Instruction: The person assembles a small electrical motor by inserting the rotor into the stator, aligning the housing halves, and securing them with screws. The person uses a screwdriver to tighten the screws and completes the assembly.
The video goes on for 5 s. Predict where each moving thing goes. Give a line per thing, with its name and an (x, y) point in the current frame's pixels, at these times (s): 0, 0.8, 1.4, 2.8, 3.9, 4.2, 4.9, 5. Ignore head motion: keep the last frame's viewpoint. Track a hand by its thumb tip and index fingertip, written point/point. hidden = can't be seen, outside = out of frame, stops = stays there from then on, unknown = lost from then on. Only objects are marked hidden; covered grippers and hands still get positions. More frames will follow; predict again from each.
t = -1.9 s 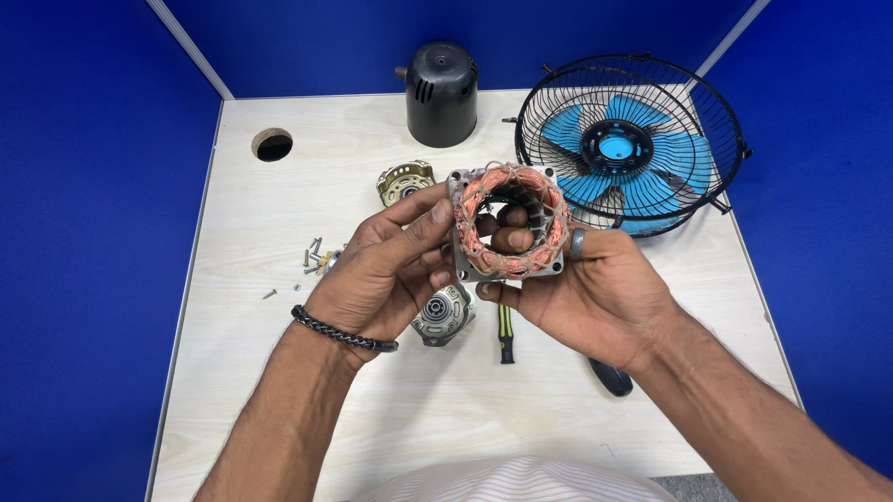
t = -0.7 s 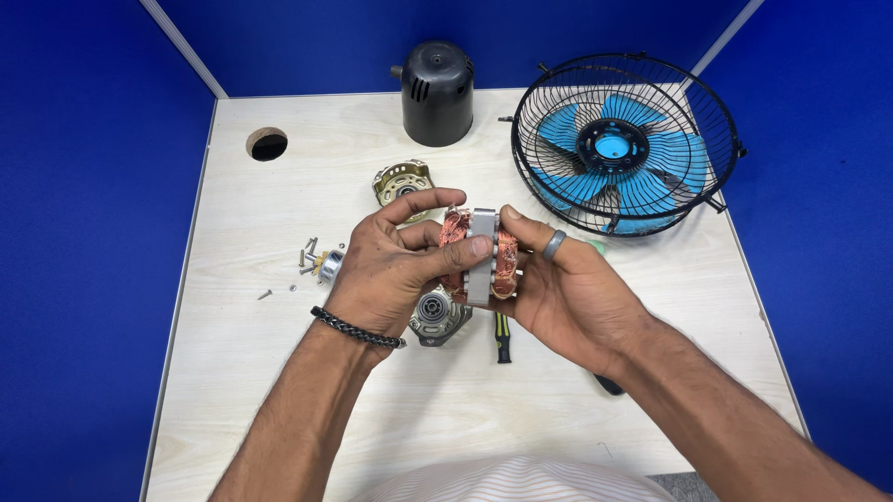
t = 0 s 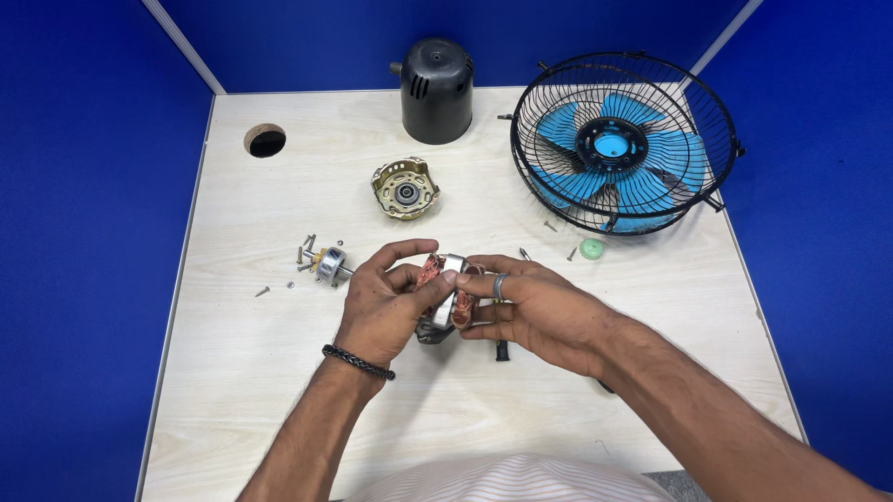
stator with copper windings: (446, 290) (445, 292) (484, 266) (442, 200) (471, 232) stops
metal rotor with shaft: (332, 266) (332, 266) (332, 266) (328, 249) (375, 230) (403, 230) (445, 241) (444, 240)
small yellow plastic impeller: (318, 259) (318, 259) (318, 259) hidden (357, 227) (387, 221) (428, 240) (426, 237)
left hand: (452, 281)/(436, 250) (450, 336)/(461, 283) (485, 330)/(514, 245) (341, 261)/(329, 237) (390, 237)/(374, 214) (417, 250)/(380, 201) (420, 236)/(417, 215) (420, 233)/(415, 210)
right hand: (463, 273)/(456, 270) (459, 307)/(459, 279) (470, 336)/(459, 224) (463, 265)/(470, 191) (434, 290)/(449, 219) (442, 249)/(436, 228) (429, 265)/(434, 259) (430, 259)/(433, 253)

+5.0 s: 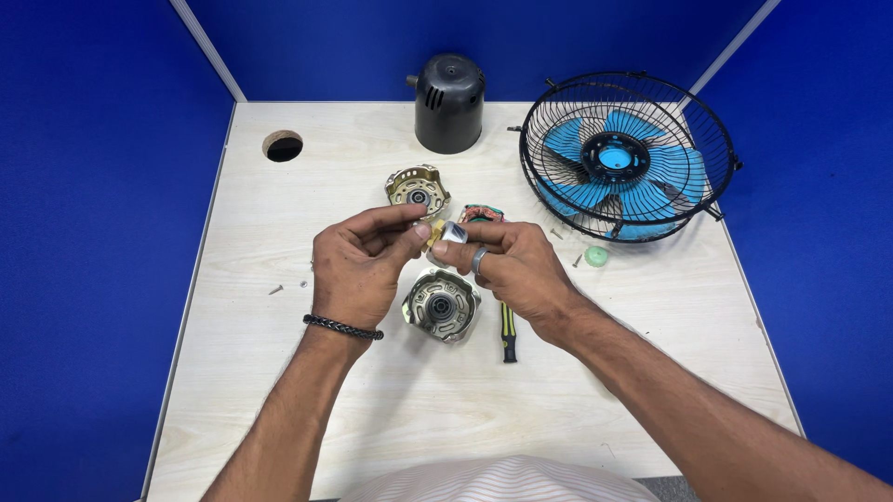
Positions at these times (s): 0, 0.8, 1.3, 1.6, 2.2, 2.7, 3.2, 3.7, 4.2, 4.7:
metal rotor with shaft: (452, 237) (458, 248) (449, 260) (449, 262) (444, 267) (445, 264) (441, 257) (442, 251) (440, 249) (443, 240)
small yellow plastic impeller: (435, 233) (440, 242) (433, 252) (425, 247) (420, 248) (377, 229) (385, 226) (385, 222) (403, 221) (418, 224)
left hand: (429, 231)/(424, 209) (432, 255)/(436, 238) (429, 256)/(437, 238) (420, 252)/(429, 234) (412, 256)/(425, 240) (372, 239)/(388, 221) (368, 229)/(390, 236) (367, 220)/(386, 228) (395, 233)/(401, 221) (416, 238)/(412, 226)
right hand: (438, 257)/(440, 253) (446, 255)/(443, 259) (439, 250)/(447, 285) (443, 247)/(449, 284) (442, 246)/(442, 283) (454, 238)/(456, 281) (451, 251)/(441, 265) (455, 244)/(443, 256) (442, 252)/(444, 246) (434, 268)/(450, 225)

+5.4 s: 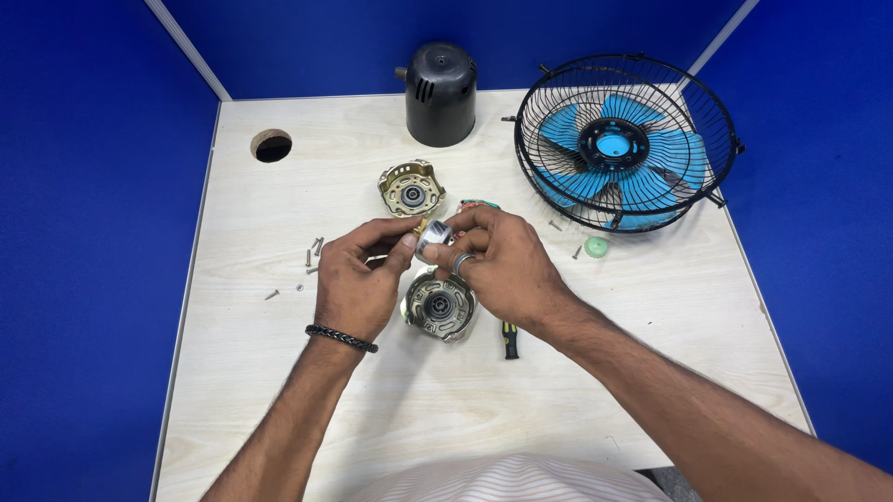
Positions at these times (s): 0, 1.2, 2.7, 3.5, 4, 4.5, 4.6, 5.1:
metal rotor with shaft: (434, 241) (485, 241) (460, 281) (437, 272) (438, 280) (438, 289) (438, 290) (447, 291)
small yellow plastic impeller: (420, 227) (479, 228) hidden hidden hidden hidden hidden hidden
silver motor housing half: (440, 305) (439, 303) (435, 279) (433, 287) (417, 312) (418, 306) (425, 298) (432, 292)
left hand: (416, 242)/(421, 225) (428, 300)/(405, 270) (421, 282)/(412, 258) (434, 297)/(430, 278) (413, 279)/(424, 287) (427, 294)/(427, 298) (427, 289)/(427, 293) (430, 284)/(434, 284)
right hand: (429, 252)/(445, 232) (470, 235)/(481, 258) (468, 312)/(475, 281) (448, 313)/(473, 284) (439, 291)/(437, 279) (440, 309)/(434, 272) (446, 296)/(448, 269) (452, 294)/(467, 279)

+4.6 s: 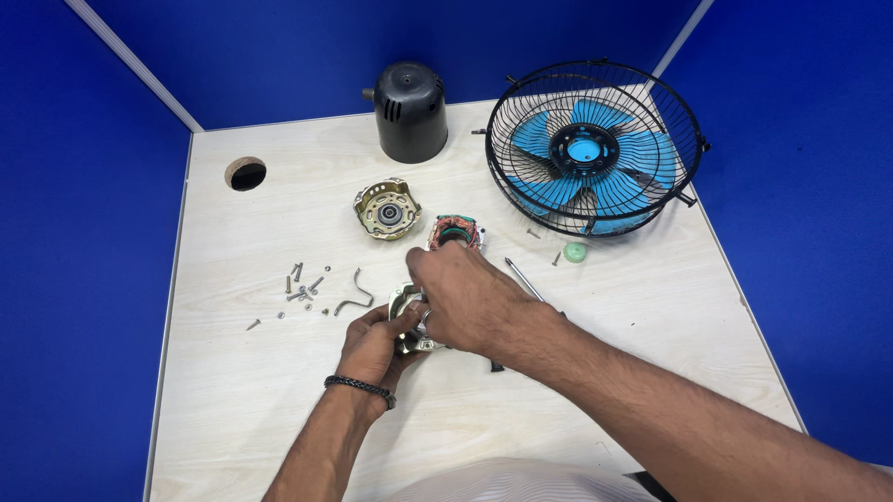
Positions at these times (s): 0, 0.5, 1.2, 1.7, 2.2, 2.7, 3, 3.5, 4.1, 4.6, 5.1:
metal rotor with shaft: (420, 319) (430, 317) (430, 299) (432, 302) (425, 308) (417, 296) (412, 288) (413, 289) (438, 306) stops
small yellow plastic impeller: hidden hidden hidden hidden (427, 310) (423, 298) (420, 293) (419, 294) (440, 307) stops
silver motor housing half: (413, 321) (420, 315) (419, 305) (421, 309) (426, 312) (417, 298) (412, 290) (413, 294) (437, 311) stops
gold motor housing half: (386, 209) (386, 209) (386, 209) (386, 209) (386, 209) (386, 209) (379, 209) (380, 204) (379, 222) (387, 239) (339, 271)
left hand: (416, 310)/(417, 314) (419, 305)/(422, 304) (429, 304)/(416, 302) (421, 316)/(406, 296) (418, 316)/(399, 296) (420, 315)/(406, 284) (426, 308)/(405, 281) (423, 312)/(401, 284) (358, 229)/(363, 220) (366, 233)/(360, 229) (315, 269)/(325, 273)
right hand: (434, 318)/(433, 290) (440, 315)/(454, 298) (443, 314)/(456, 298) (431, 316)/(446, 300) (476, 292)/(455, 288) (399, 247)/(393, 197) (386, 256)/(394, 199) (401, 224)/(400, 215) (389, 190)/(388, 198) (395, 236)/(419, 205) (475, 237)/(500, 190)

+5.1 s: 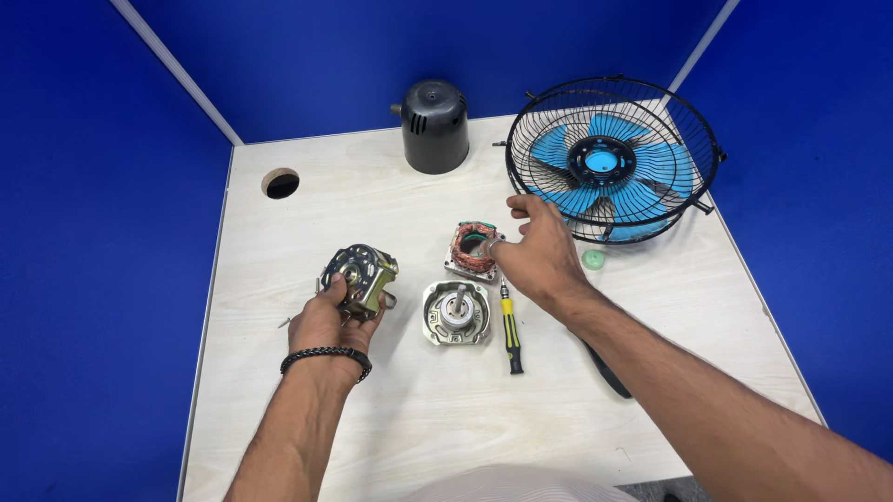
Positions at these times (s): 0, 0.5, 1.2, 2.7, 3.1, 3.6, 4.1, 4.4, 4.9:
stator with copper windings: (474, 250) (473, 256) (473, 236) (462, 303) (462, 310) (458, 315) stops
silver motor housing half: (456, 314) (456, 314) (456, 314) (446, 336) (442, 343) stops
gold motor housing half: (359, 280) (363, 294) (375, 290) stops
left hand: (337, 278)/(345, 282) (357, 289)/(324, 287) (371, 295)/(333, 281) (452, 354)/(431, 304) (414, 331)/(424, 314) (427, 313)/(424, 304) (439, 313)/(428, 298) stops
right hand: (491, 249)/(516, 203) (478, 285)/(483, 231) (457, 268)/(487, 217) (460, 348)/(462, 278) (463, 353)/(457, 291) (462, 355)/(457, 296) (460, 352)/(457, 296) (457, 352)/(455, 292) (460, 356)/(454, 302)

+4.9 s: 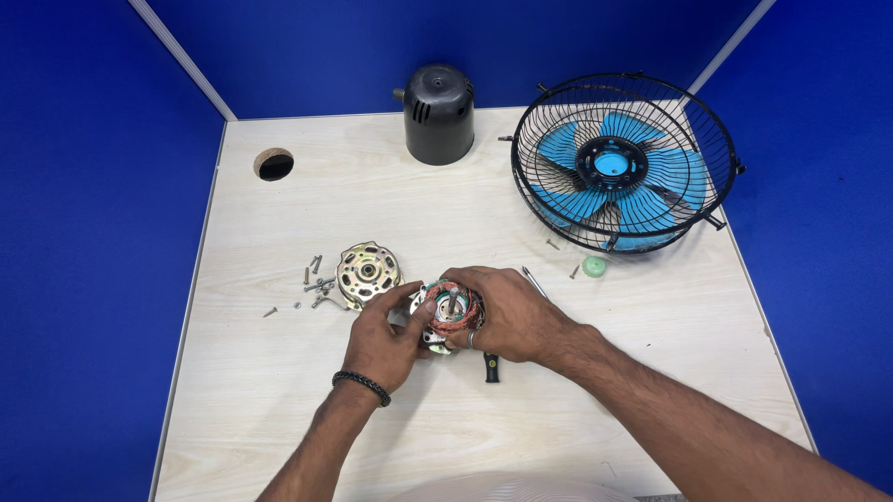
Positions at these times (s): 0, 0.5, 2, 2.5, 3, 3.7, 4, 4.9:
left hand: (435, 305)/(421, 287) (434, 302)/(426, 292) (421, 341)/(419, 324) (424, 342)/(422, 328) (425, 338)/(421, 326) (420, 333)/(421, 323) (423, 313)/(418, 312) (422, 304)/(420, 300)
right hand: (451, 348)/(448, 292) (453, 356)/(448, 286) (458, 363)/(493, 297) (456, 360)/(489, 300) (456, 355)/(486, 301) (443, 354)/(487, 301) (438, 358)/(483, 288) (491, 327)/(483, 306)

